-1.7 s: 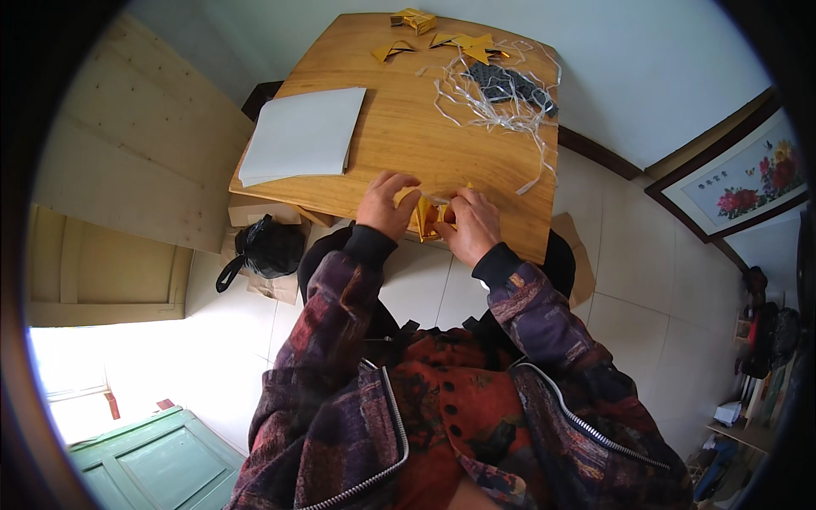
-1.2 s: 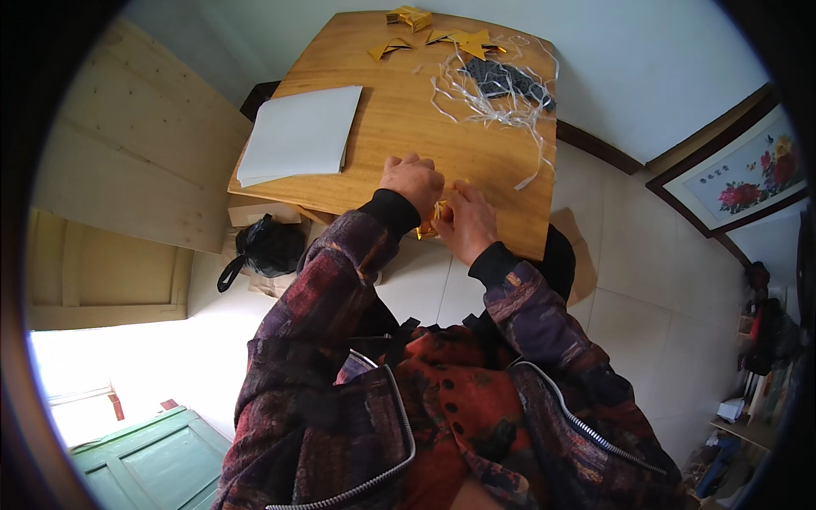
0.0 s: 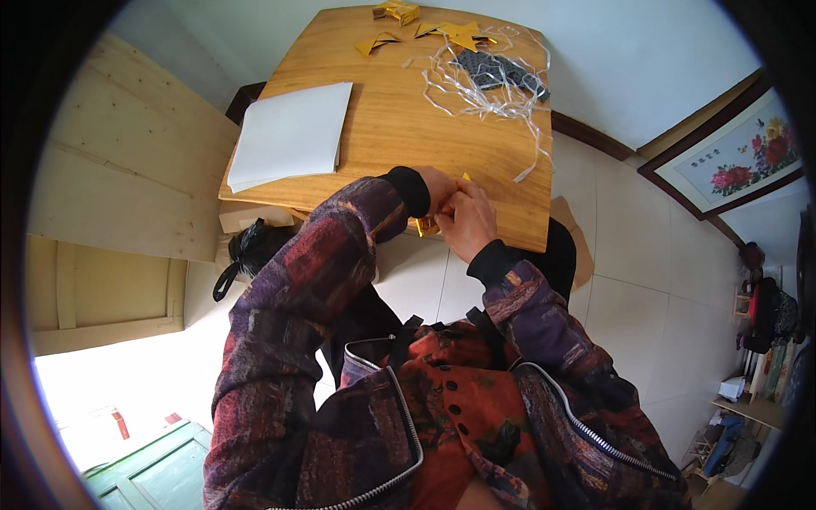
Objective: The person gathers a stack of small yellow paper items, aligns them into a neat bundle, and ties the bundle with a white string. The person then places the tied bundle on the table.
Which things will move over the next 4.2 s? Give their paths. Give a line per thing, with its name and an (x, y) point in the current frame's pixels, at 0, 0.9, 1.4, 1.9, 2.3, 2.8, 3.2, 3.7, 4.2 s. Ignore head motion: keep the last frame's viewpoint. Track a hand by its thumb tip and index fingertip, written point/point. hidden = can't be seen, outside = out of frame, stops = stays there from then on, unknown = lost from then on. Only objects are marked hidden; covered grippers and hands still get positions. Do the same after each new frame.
left hand: (439, 210)/(444, 204) (435, 204)/(438, 197) (435, 207)/(441, 204) (434, 207)/(441, 199) (441, 208)/(440, 203) (434, 204)/(430, 200) (436, 207)/(428, 203) (431, 205)/(425, 195) (427, 210)/(429, 193)

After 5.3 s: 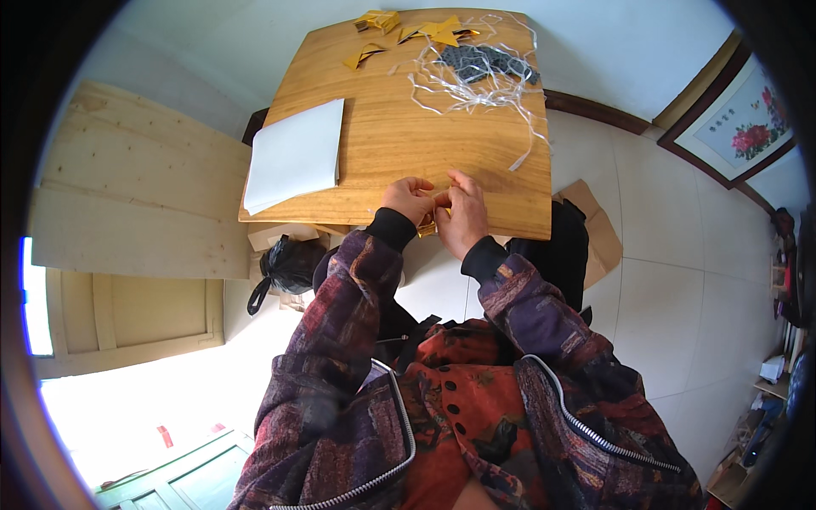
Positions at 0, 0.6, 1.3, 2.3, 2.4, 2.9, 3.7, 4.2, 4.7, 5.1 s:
stack of folded gold paper pieces: (431, 219) (431, 220) (444, 211) (456, 201) stops
white plastic string: hidden hidden (446, 211) (459, 201) stops
left hand: (437, 200)/(431, 189) (436, 198)/(434, 190) (436, 211)/(438, 200) (456, 218)/(455, 190) (457, 218)/(456, 190) (458, 223)/(461, 195) stops
right hand: (440, 208)/(440, 203) (438, 207)/(437, 203) (452, 210)/(457, 210) (484, 185)/(484, 183) (485, 184)/(483, 182) (472, 195)/(476, 194) (474, 211)/(481, 206) (474, 212)/(478, 206) (468, 206)/(472, 201) (483, 203)/(481, 195)

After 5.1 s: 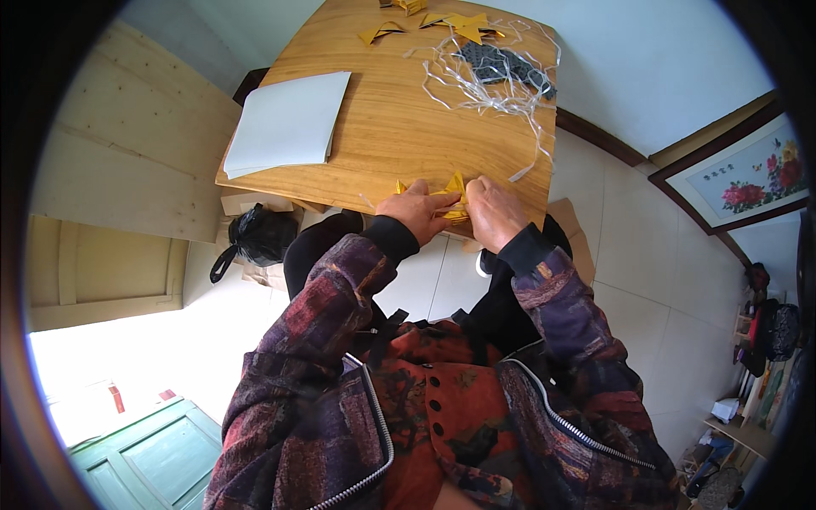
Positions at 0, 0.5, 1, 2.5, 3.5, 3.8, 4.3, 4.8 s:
stack of folded gold paper pieces: (445, 201) (445, 203) (447, 202) (447, 202) (421, 207) stops
white plastic string: (450, 208) (458, 208) (462, 206) (456, 202) (411, 215) (405, 217) stops
left hand: (446, 223)/(455, 195) (446, 224)/(455, 196) (448, 223)/(457, 197) (447, 223)/(445, 208) (391, 211)/(392, 204) (388, 207)/(394, 209) (379, 196)/(391, 213) (382, 197)/(391, 214)
right hand: (475, 208)/(475, 199) (495, 212)/(493, 201) (499, 197)/(500, 194) (472, 178)/(466, 194) (437, 194)/(445, 194) (441, 196)/(447, 196) (439, 196)/(451, 195) (446, 199)/(451, 196)

